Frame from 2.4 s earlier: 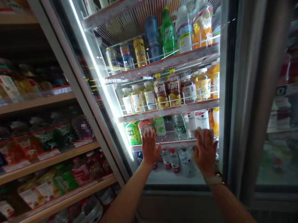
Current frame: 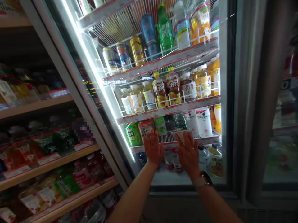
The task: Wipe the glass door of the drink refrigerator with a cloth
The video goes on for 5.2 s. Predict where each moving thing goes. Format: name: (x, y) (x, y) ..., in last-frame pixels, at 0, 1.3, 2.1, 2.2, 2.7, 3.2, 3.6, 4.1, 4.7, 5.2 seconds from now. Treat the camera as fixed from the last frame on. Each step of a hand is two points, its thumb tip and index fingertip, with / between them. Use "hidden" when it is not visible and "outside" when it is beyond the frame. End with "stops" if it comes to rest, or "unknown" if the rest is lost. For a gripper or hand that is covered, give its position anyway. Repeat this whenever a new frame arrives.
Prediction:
small white cloth: (183, 136) (183, 137) (150, 139) (144, 140) (187, 132) (235, 125) (189, 127) (124, 121) (132, 147) (126, 131)
left hand: (160, 142)/(156, 133) (140, 144)/(133, 135) (140, 146)/(133, 137) (140, 146)/(134, 137) (140, 145)/(133, 137) (128, 140)/(119, 131) (129, 141)/(119, 132) (128, 142)/(120, 133) (132, 145)/(122, 133) (132, 146)/(119, 134)
right hand: (180, 147)/(178, 136) (179, 149)/(177, 139) (148, 149)/(143, 140) (142, 150)/(136, 142) (181, 143)/(180, 132) (219, 134)/(234, 122) (179, 135)/(184, 123) (131, 131)/(117, 124) (137, 153)/(129, 152) (132, 140)/(120, 135)

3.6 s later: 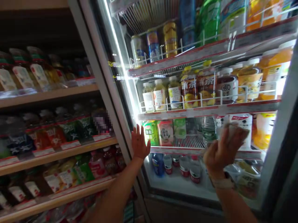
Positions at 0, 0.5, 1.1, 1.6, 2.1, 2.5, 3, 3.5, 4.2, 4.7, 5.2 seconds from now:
small white cloth: (234, 134) (150, 116) (152, 146) (149, 127) (154, 160) (163, 105) (184, 144) (227, 148) (192, 143) (272, 151) (228, 143)
left hand: (150, 139)/(141, 127) (149, 140)/(142, 128) (152, 143)/(143, 129) (152, 144)/(141, 130) (151, 144)/(140, 129) (150, 143)/(140, 130) (149, 139)/(140, 128) (169, 145)/(164, 134) (185, 149)/(183, 137) stops
right hand: (215, 141)/(227, 128) (156, 129)/(144, 118) (158, 154)/(148, 151) (154, 138)/(142, 131) (161, 168)/(150, 166) (169, 118)/(154, 110) (190, 156)/(177, 148) (224, 159)/(223, 148) (184, 155)/(185, 143) (252, 162)/(259, 148) (213, 153)/(222, 140)

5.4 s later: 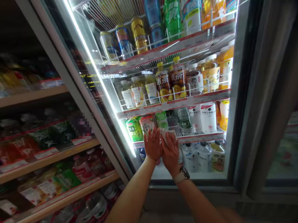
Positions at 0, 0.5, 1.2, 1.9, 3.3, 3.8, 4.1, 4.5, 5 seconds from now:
small white cloth: (169, 136) (230, 134) (168, 135) (240, 130) (240, 137) (183, 125) (150, 136) (218, 127) (211, 123)
left hand: (162, 141)/(158, 131) (162, 140)/(159, 130) (161, 140)/(159, 131) (162, 139)/(159, 130) (163, 140)/(159, 131) (139, 139)/(132, 129) stops
right hand: (165, 146)/(162, 136) (215, 144)/(219, 132) (163, 147)/(160, 136) (225, 141)/(232, 128) (224, 145)/(233, 133) (176, 137)/(178, 124) (153, 147)/(144, 138) (206, 140)/(212, 127) (194, 132)/(204, 121)

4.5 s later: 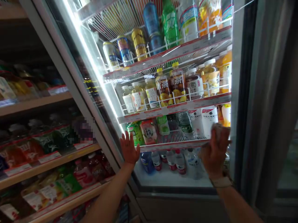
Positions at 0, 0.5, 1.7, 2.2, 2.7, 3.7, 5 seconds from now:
small white cloth: (220, 133) (212, 128) (137, 133) (139, 129) (147, 154) (151, 153) (223, 138)
left hand: (138, 143)/(131, 135) (139, 144)/(131, 135) (137, 145)/(133, 135) (136, 145)/(129, 137) (135, 145)/(130, 136) (136, 144)/(130, 136) (167, 149)/(164, 139)
right hand: (209, 145)/(213, 132) (195, 138)/(204, 126) (145, 143)/(132, 140) (145, 140)/(134, 136) (151, 162)/(141, 158) (158, 159)/(146, 158) (216, 150)/(219, 138)

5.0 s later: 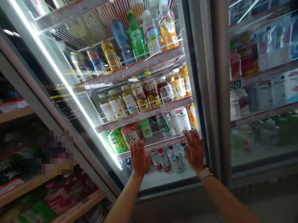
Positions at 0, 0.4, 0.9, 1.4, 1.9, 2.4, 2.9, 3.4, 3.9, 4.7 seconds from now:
small white cloth: (190, 135) (192, 139) (160, 143) (204, 138) (160, 140) (197, 136) (165, 139) (164, 143) (199, 135) (123, 156)
left hand: (147, 152)/(142, 144) (155, 150)/(151, 142) (154, 150)/(151, 142) (155, 150)/(151, 141) (153, 150)/(151, 142) (155, 149)/(151, 142) (154, 150)/(151, 142) (154, 155)/(150, 145) (123, 156)/(112, 149) (120, 158)/(113, 151)
right hand: (187, 145)/(186, 136) (182, 147)/(186, 138) (160, 153)/(154, 144) (196, 148)/(199, 137) (156, 151)/(156, 140) (191, 146)/(191, 136) (159, 150)/(162, 139) (164, 153)/(158, 144) (190, 143)/(195, 133) (125, 166)/(117, 158)

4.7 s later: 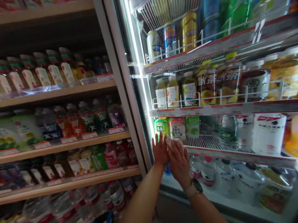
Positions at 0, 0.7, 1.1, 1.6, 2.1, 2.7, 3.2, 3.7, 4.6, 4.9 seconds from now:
small white cloth: (175, 145) outside outside (197, 149) (276, 157) (237, 155) (200, 152) outside (220, 150) outside
left hand: (168, 145)/(166, 136) (168, 144)/(164, 134) (185, 153)/(183, 142) (188, 154)/(187, 144) (189, 154)/(185, 142) (189, 154)/(186, 143) (188, 154)/(185, 142) (190, 153)/(186, 143) (189, 154)/(185, 143) (188, 153)/(183, 141)
right hand: (174, 156)/(169, 144) (274, 170)/(294, 156) (274, 162)/outside (193, 159)/(189, 148) (264, 171)/(266, 156) (221, 164)/(230, 154) (201, 162)/(193, 152) (290, 182)/outside (218, 162)/(210, 150) (289, 181)/outside

